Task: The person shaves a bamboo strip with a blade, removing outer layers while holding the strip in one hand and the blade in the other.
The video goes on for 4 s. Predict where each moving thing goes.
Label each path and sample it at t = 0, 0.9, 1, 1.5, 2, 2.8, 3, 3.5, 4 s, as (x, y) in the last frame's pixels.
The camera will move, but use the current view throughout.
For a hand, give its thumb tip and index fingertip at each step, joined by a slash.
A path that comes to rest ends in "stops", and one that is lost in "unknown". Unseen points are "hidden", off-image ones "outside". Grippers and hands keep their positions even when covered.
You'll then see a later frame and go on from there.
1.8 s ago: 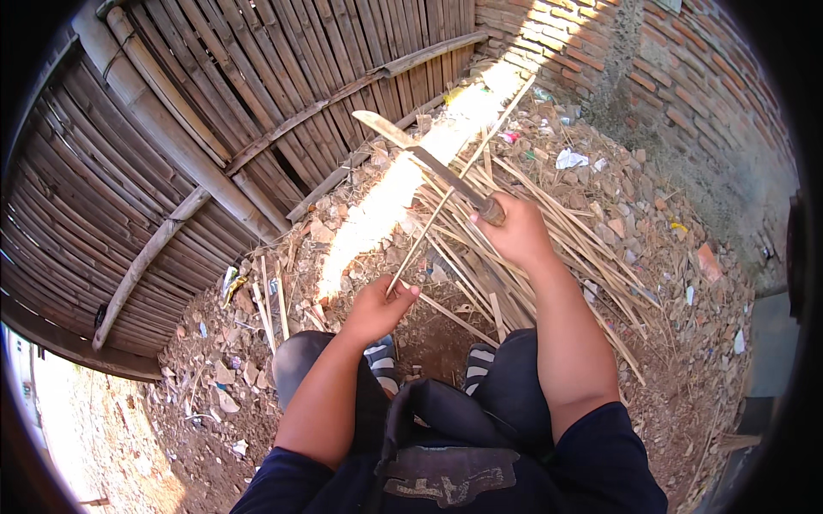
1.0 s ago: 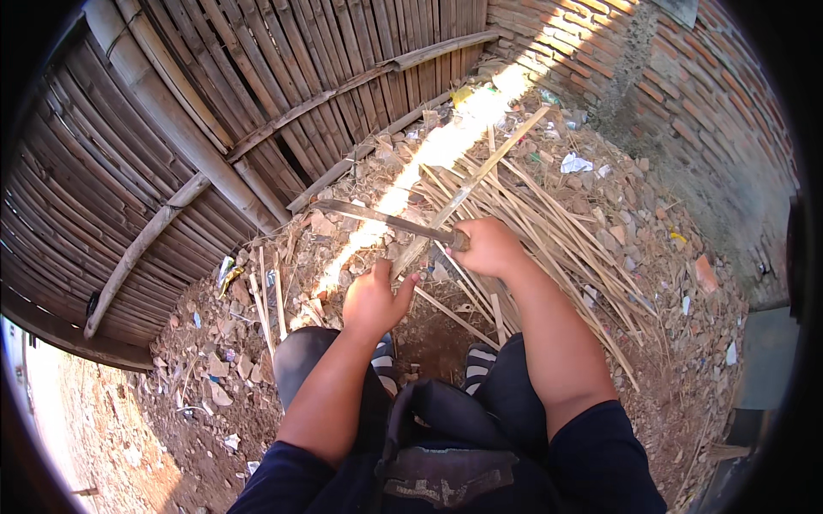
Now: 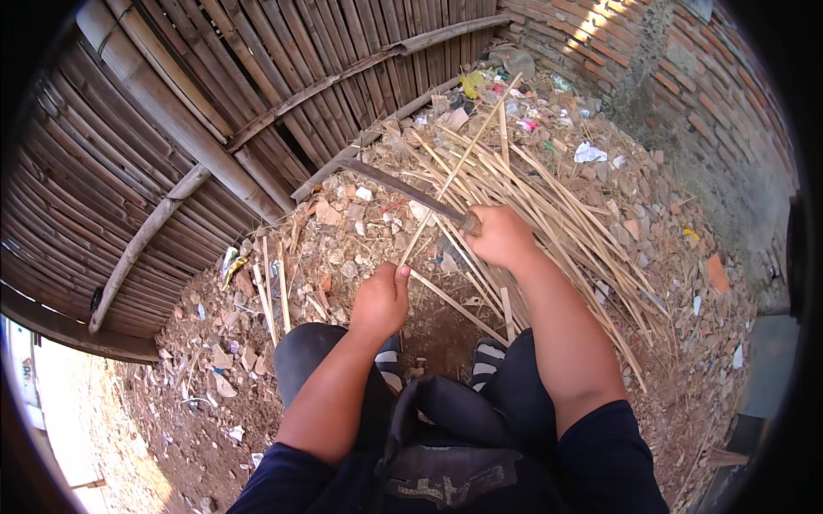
machete with wooden handle: (411, 193) (410, 196) (477, 150) (430, 180) (385, 241) (394, 241) (495, 172) (415, 204) (440, 175)
long bamboo strip: (458, 168) (468, 176) (470, 182) (468, 177) (476, 179) (472, 192) (466, 195) (471, 183) (478, 186)
left hand: (405, 267)/(392, 280) (402, 274)/(391, 288) (402, 275)/(391, 288) (409, 279)/(401, 296) (412, 283)/(406, 299) (410, 286)/(405, 304) (408, 287)/(403, 304) (409, 284)/(412, 303) (414, 285)/(417, 305)
right hand: (464, 237)/(468, 227) (474, 232)/(477, 226) (492, 215)/(498, 210) (474, 231)/(478, 223) (467, 249)/(469, 240) (469, 245)/(468, 239) (509, 208)/(513, 203) (481, 235)/(483, 224) (487, 228)/(492, 213)

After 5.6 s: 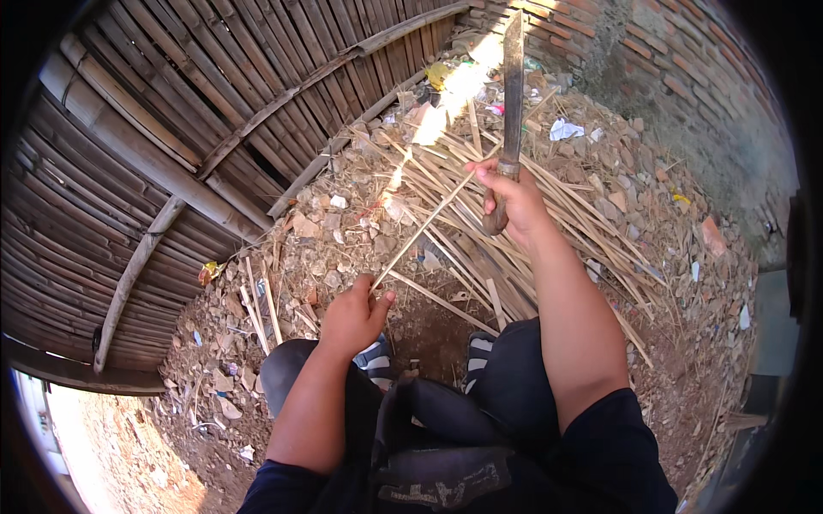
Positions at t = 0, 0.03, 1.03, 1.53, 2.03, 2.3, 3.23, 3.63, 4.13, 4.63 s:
machete with wooden handle: (512, 118) (509, 117) (374, 183) (367, 206) (404, 154) (389, 175) (422, 141) (379, 181) (411, 153) (382, 183)
long bamboo strip: (463, 184) (462, 183) (447, 164) (444, 171) (435, 173) (435, 180) (435, 176) (442, 175) (448, 181) (441, 174)
left hand: (390, 293)/(372, 287) (390, 292)/(371, 285) (371, 273)/(349, 281) (366, 270)/(351, 288) (380, 275)/(353, 288) (385, 276)/(356, 286) (375, 269)/(356, 290) (374, 269)/(359, 290) stops
right hand: (479, 170)/(478, 169) (475, 172)/(474, 170) (439, 222)/(451, 204) (440, 228)/(448, 209) (445, 213)/(455, 199) (443, 220)/(449, 207) (456, 202)/(462, 191) (451, 213)/(456, 199) (457, 210)/(462, 199) (450, 215)/(453, 201)

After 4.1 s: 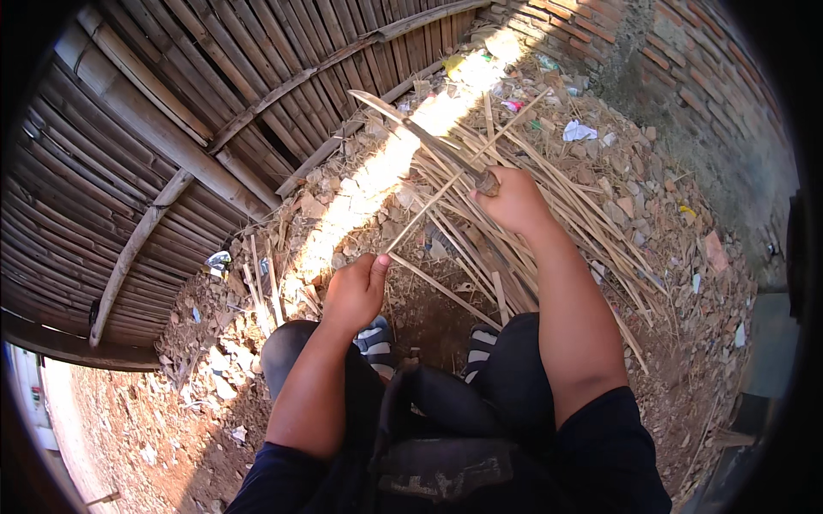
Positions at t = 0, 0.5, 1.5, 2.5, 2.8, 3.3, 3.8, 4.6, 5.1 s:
machete with wooden handle: (427, 139) (396, 168) (403, 171) (392, 172) (429, 140) (394, 163) (368, 206) (411, 141) (426, 127)
long bamboo strip: (463, 170) (456, 162) (457, 171) (454, 166) (459, 168) (445, 143) (424, 173) (427, 188) (426, 144)
left hand: (387, 256)/(374, 275) (381, 256)/(371, 275) (388, 258)/(377, 277) (383, 257)/(375, 277) (382, 258)/(382, 278) (380, 248)/(394, 269) (389, 255)/(400, 279) (392, 260)/(397, 290) (378, 251)/(375, 263)
right hand: (470, 199)/(475, 188) (462, 203)/(466, 190) (460, 212)/(460, 199) (468, 203)/(471, 192) (476, 197)/(485, 180) (461, 210)/(467, 191) (453, 223)/(446, 201) (471, 200)/(469, 175) (489, 193)/(486, 169)

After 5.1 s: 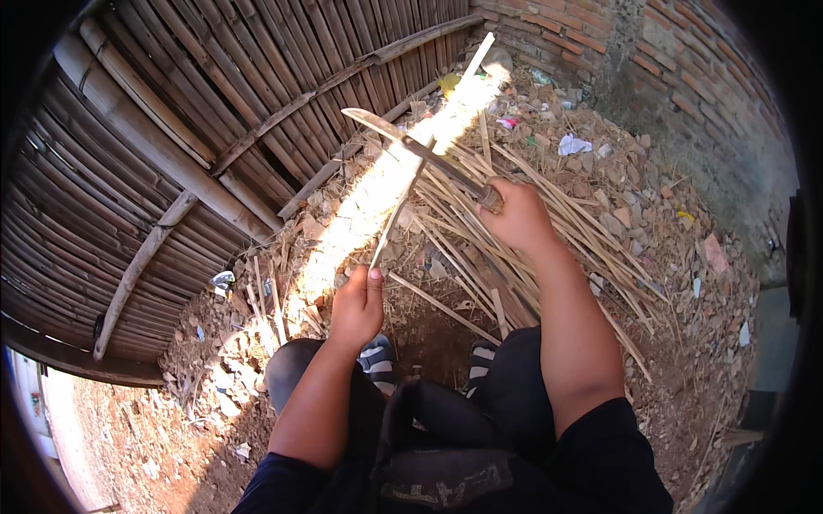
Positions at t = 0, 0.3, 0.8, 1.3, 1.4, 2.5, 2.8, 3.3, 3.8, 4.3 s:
machete with wooden handle: (422, 150) (442, 141) (460, 130) (451, 131) (400, 174) (414, 157) (410, 168) (433, 140) (372, 220) (380, 196)
long bamboo strip: (422, 167) (439, 162) (444, 174) (449, 178) (452, 179) (436, 168) (435, 170) (434, 179) (434, 185) (426, 179)
right hand: (484, 213)/(480, 189) (484, 204)/(488, 185) (491, 198)/(495, 182) (482, 201)/(487, 190) (472, 213)/(474, 197) (472, 215)/(475, 200) (468, 220)/(466, 201) (476, 208)/(476, 187) (448, 242)/(441, 225) (450, 229)/(448, 216)

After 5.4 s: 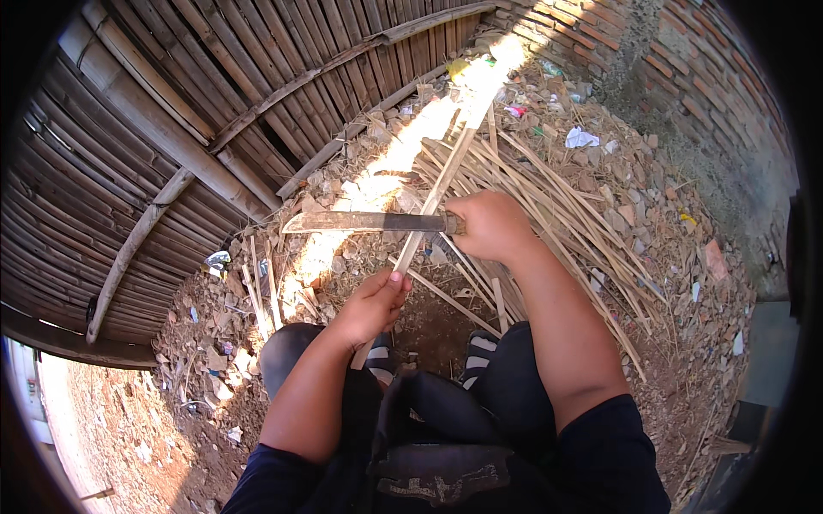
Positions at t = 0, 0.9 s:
machete with wooden handle: (382, 221) (394, 197)

